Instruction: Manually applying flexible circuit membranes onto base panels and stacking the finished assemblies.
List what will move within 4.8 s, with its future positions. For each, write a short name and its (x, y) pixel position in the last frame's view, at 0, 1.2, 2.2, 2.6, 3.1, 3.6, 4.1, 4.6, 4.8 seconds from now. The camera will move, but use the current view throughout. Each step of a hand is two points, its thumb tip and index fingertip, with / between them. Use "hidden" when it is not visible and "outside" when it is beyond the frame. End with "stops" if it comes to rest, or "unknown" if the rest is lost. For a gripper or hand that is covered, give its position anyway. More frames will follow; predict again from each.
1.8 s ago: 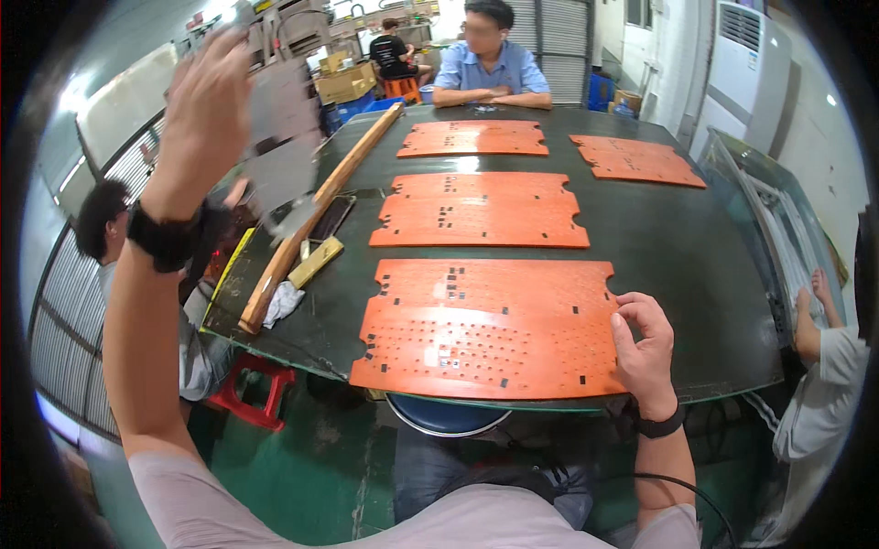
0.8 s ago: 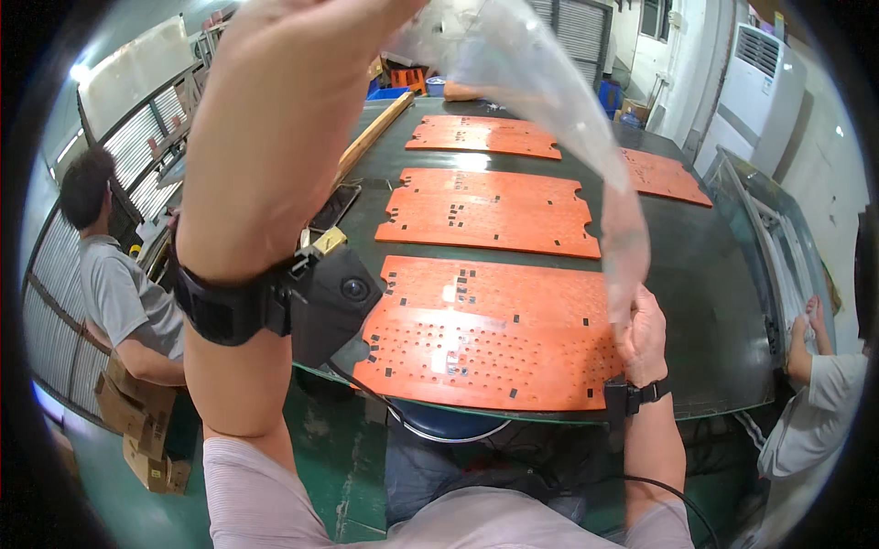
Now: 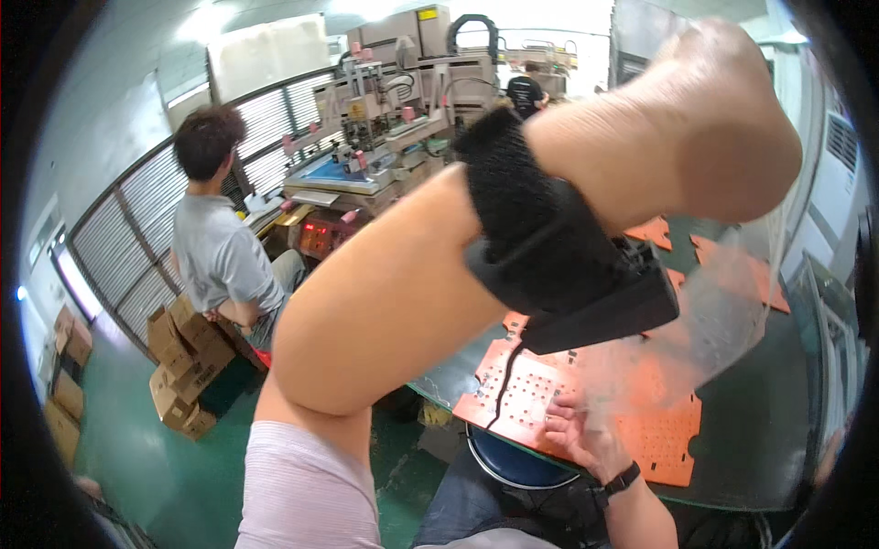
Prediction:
translucent circuit membrane: (707, 309) (604, 364) (608, 368) (605, 367) (599, 364) (598, 364) (607, 368) (598, 367) (593, 363)
left hand: (705, 119)/(694, 130) (501, 332)/(494, 336) (530, 364)/(517, 321) (538, 374)/(523, 328) (540, 372)/(524, 327) (540, 383)/(524, 332) (569, 402)/(565, 348) (641, 428)/(639, 381) (628, 404)/(631, 366)
right hand: (581, 390)/(552, 404) (708, 388)/(695, 394) (694, 389)/(693, 391) (685, 394)/(699, 382) (655, 411)/(675, 386) (657, 415)/(676, 387) (626, 386)/(643, 361) (645, 398)/(664, 370) (643, 398)/(662, 368)

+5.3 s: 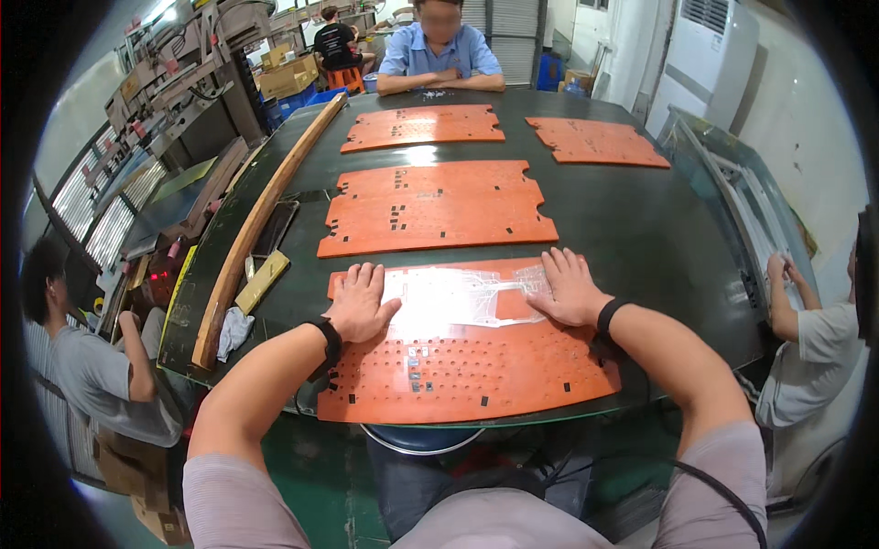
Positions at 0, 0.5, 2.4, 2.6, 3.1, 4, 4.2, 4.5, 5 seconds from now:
translucent circuit membrane: (460, 296) (471, 296) (463, 300) (518, 243) (718, 202) outside outside outside outside
left hand: (394, 302)/(377, 266) (382, 336)/(372, 291) (392, 447)/(390, 430) (473, 473)/(479, 455) (639, 477)/(646, 459) outside outside outside (616, 515)/(631, 507)
right hand: (532, 295)/(549, 254) (408, 334)/(409, 282) (398, 271)/(413, 278) (559, 156)/(571, 164) (817, 120)/(824, 135) outside outside outside outside

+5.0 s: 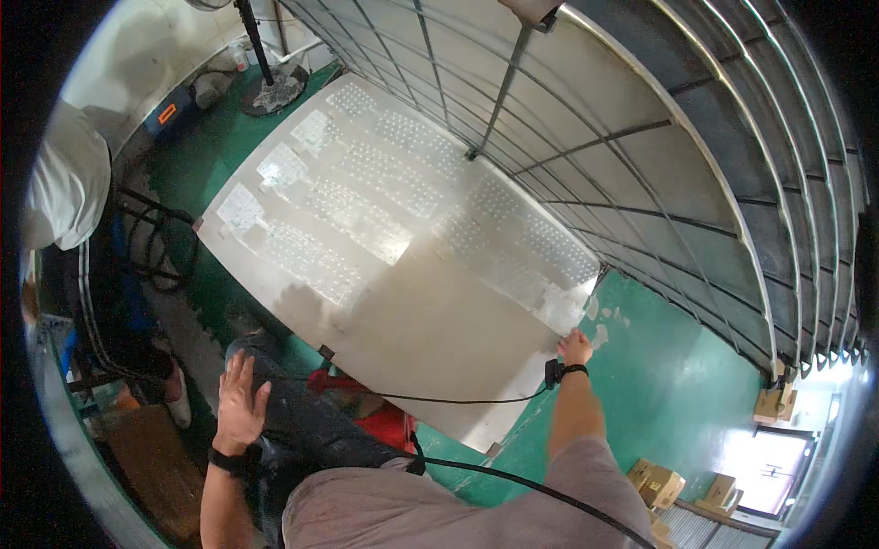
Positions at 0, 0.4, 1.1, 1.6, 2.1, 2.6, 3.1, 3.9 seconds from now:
translucent circuit membrane: (515, 272) (487, 234) hidden hidden hidden hidden hidden hidden
left hand: (263, 387)/(247, 361) (281, 416)/(270, 397) outside outside outside outside outside outside
right hand: (572, 329)/(567, 332) (514, 245)/(506, 246) unknown

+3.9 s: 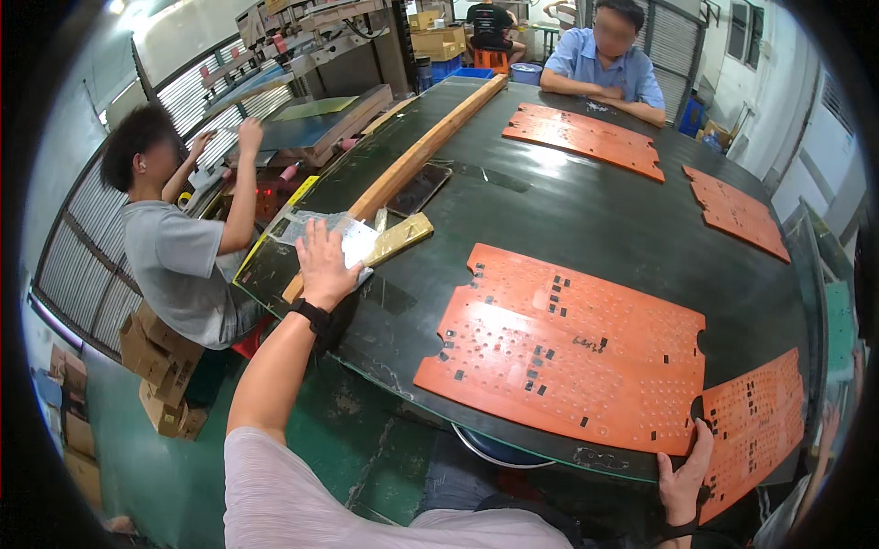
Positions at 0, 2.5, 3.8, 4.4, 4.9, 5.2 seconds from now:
translucent circuit membrane: (323, 233) (672, 282) (580, 384) (579, 386) (571, 404) (578, 406)
left hand: (357, 266)/(336, 235) (335, 184)/(357, 117) (474, 371)/(459, 332) (480, 379)/(458, 335) (477, 425)/(455, 360) (573, 495)/(586, 424)
right hand: (663, 454)/(700, 422) (742, 411)/(736, 396) (698, 399)/(694, 401) (666, 414)/(690, 390) (634, 457)/(666, 417) (595, 436)/(623, 400)

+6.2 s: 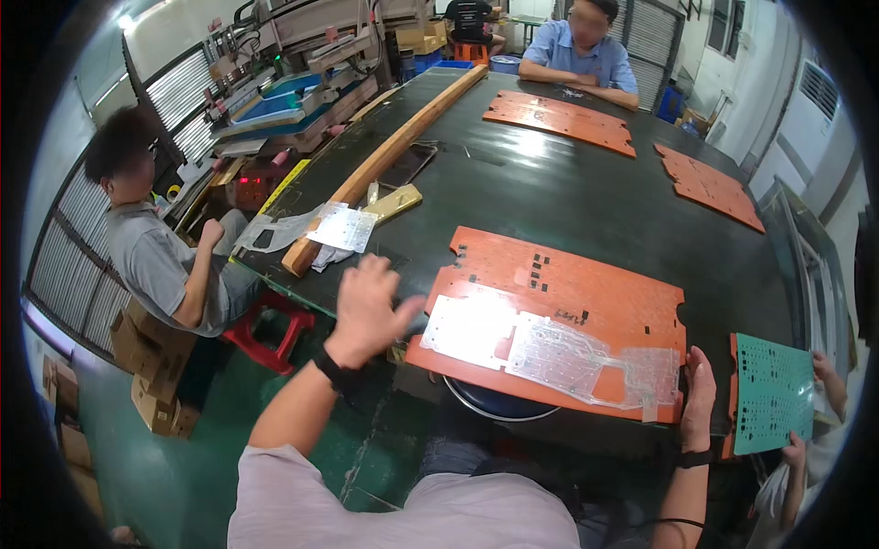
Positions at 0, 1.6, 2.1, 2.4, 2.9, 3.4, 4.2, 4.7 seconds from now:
translucent circuit membrane: (309, 229) (764, 187) (577, 284) (568, 285) (572, 290) (569, 289) (575, 285) (563, 290)
left hand: (415, 303)/(394, 280) (638, 49)/(647, 18) (451, 250)/(446, 254) (451, 253)/(445, 258) (461, 263)/(452, 245) (494, 304)/(472, 251) (511, 311)/(511, 257) (502, 305)/(490, 245)
right hand: (702, 365)/(692, 348) (698, 327)/(673, 314) (700, 291)/(690, 302) (689, 293)/(680, 299) (688, 297)/(682, 303) (638, 333)/(653, 303) (509, 295)/(529, 251) (619, 318)/(636, 284)

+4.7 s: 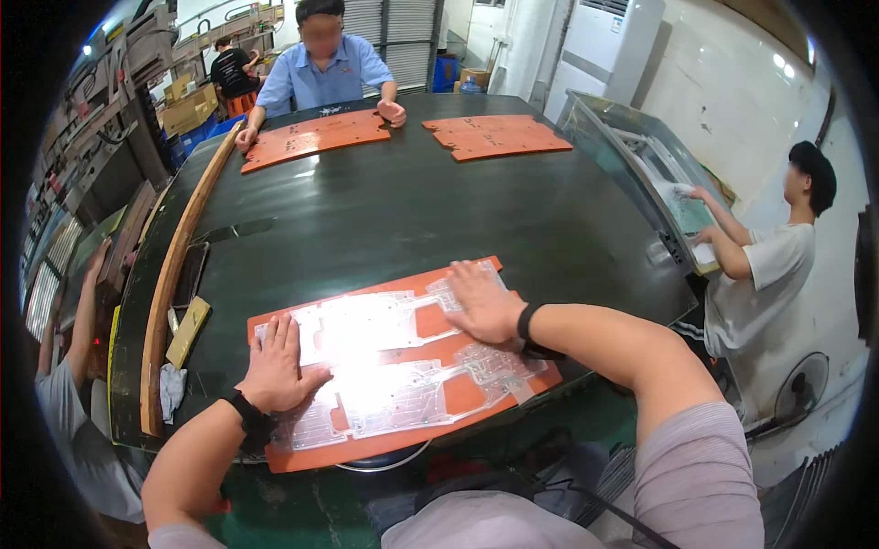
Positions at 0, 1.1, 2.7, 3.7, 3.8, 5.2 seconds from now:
translucent circuit membrane: (378, 323) (378, 319) (622, 209) (583, 514) (581, 517) outside
left hand: (326, 372)/(288, 320) (267, 366)/(250, 332) (580, 448)/(585, 398) (608, 487)/(627, 484) (607, 487)/(623, 485) (585, 366)/(608, 356)
right hand: (445, 318)/(448, 275) (469, 283)/(479, 253) (737, 130)/(742, 145) outside outside outside

